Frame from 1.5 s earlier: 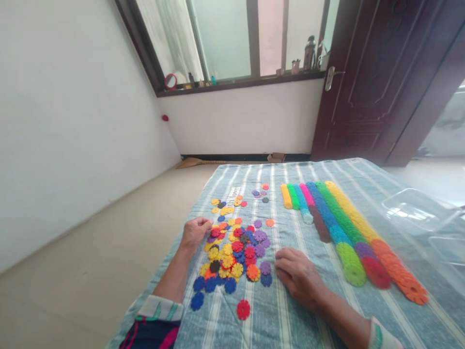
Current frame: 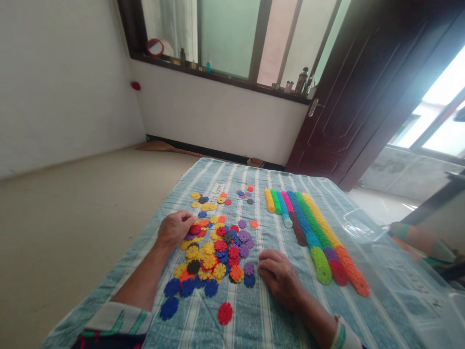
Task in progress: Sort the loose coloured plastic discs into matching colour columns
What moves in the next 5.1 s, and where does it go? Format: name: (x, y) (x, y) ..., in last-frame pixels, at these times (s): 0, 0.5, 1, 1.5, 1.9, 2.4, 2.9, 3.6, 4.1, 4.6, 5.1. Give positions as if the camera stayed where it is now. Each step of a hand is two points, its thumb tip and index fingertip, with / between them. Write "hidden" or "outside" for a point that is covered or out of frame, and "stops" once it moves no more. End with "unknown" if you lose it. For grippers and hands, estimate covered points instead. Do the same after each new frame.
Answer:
small black plastic disc: (250, 201) (250, 201) (250, 201) (250, 201) (251, 206) (227, 239) (228, 237) (254, 231) (259, 241) stops
small black plastic disc: (228, 238) (228, 238) (228, 238) (228, 238) (228, 238) (228, 238) (227, 240) (253, 233) (259, 242) stops
right hand: (261, 267)/(258, 275) (261, 268)/(258, 274) (256, 233)/(255, 239) (250, 203)/(252, 203) (253, 207)/(251, 207) (233, 243)/(227, 239) (230, 244)/(227, 237) (257, 236)/(256, 234) (265, 240)/(260, 244) stops

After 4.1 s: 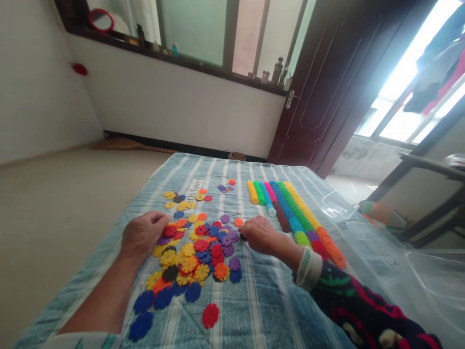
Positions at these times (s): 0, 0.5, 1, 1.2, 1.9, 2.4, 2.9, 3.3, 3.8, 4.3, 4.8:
right hand: (249, 235)/(245, 239) (248, 235)/(245, 240) (247, 235)/(245, 239) (249, 235)/(245, 240) (247, 237)/(244, 241) (252, 243)/(247, 246) (252, 244)/(245, 245) (252, 244)/(246, 247) (251, 243)/(246, 247) (250, 243)/(245, 247) (247, 246)/(241, 249)

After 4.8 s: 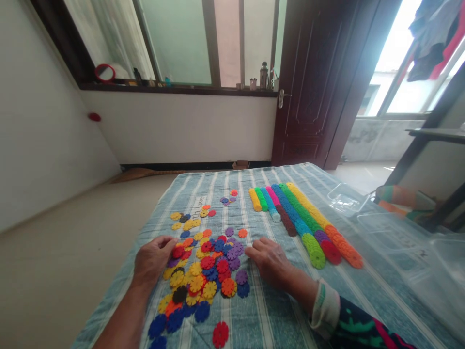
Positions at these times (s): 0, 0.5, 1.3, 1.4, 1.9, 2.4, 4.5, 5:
small black plastic disc: hidden hidden (270, 224) (277, 219) (277, 218) (278, 219) stops
small black plastic disc: hidden hidden (270, 225) (277, 220) (277, 219) (278, 220) stops
right hand: (255, 256)/(250, 260) (253, 254)/(249, 258) (272, 225)/(268, 222) (278, 219)/(274, 218) (280, 219)/(275, 220) (281, 218)/(277, 221) (269, 278)/(267, 283) (272, 279)/(267, 283)

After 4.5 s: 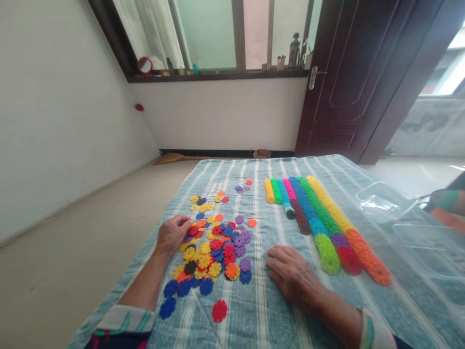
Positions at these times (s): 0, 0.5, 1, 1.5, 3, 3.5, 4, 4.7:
small red plastic disc: (217, 230) (217, 230) (217, 230) (217, 230) (217, 230) (208, 228) (207, 227) (213, 227)

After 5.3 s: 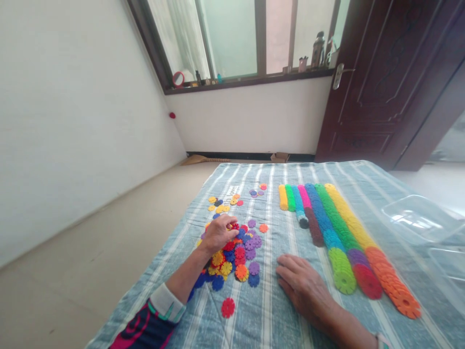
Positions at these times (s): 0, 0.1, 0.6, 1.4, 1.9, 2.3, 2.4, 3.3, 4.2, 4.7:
small red plastic disc: (235, 226) (236, 224) (239, 226) (244, 223) (245, 218) (244, 217) (245, 220) (287, 207) (291, 205) (292, 207)
small red plastic disc: (244, 228) (244, 228) (244, 228) (244, 225) (246, 219) (245, 219) (245, 221) (287, 208) (292, 206) (292, 208)
left hand: (236, 231)/(239, 224) (238, 229)/(241, 224) (240, 233)/(243, 226) (243, 232)/(245, 231) (245, 225)/(246, 224) (246, 223)/(245, 222) (244, 225)/(244, 223) (284, 208)/(287, 210) (288, 205)/(289, 203) (284, 203)/(285, 203)
right hand: (283, 277)/(277, 280) (283, 277)/(278, 280) (282, 277)/(278, 281) (282, 277)/(279, 281) (282, 277)/(279, 282) (281, 277)/(279, 282) (280, 276)/(279, 281) (276, 274)/(278, 277) stops

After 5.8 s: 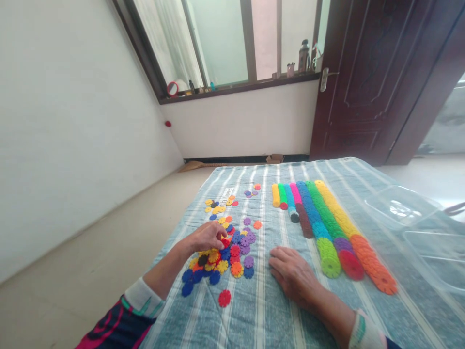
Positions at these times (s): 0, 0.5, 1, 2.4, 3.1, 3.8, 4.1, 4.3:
small red plastic disc: (225, 240) (221, 237) (222, 242) (226, 238) (280, 203) stops
left hand: (221, 248)/(225, 245) (221, 247)/(220, 245) (222, 246)/(220, 245) (227, 241)/(224, 240) (279, 206)/(281, 208) (279, 207)/(279, 204) stops

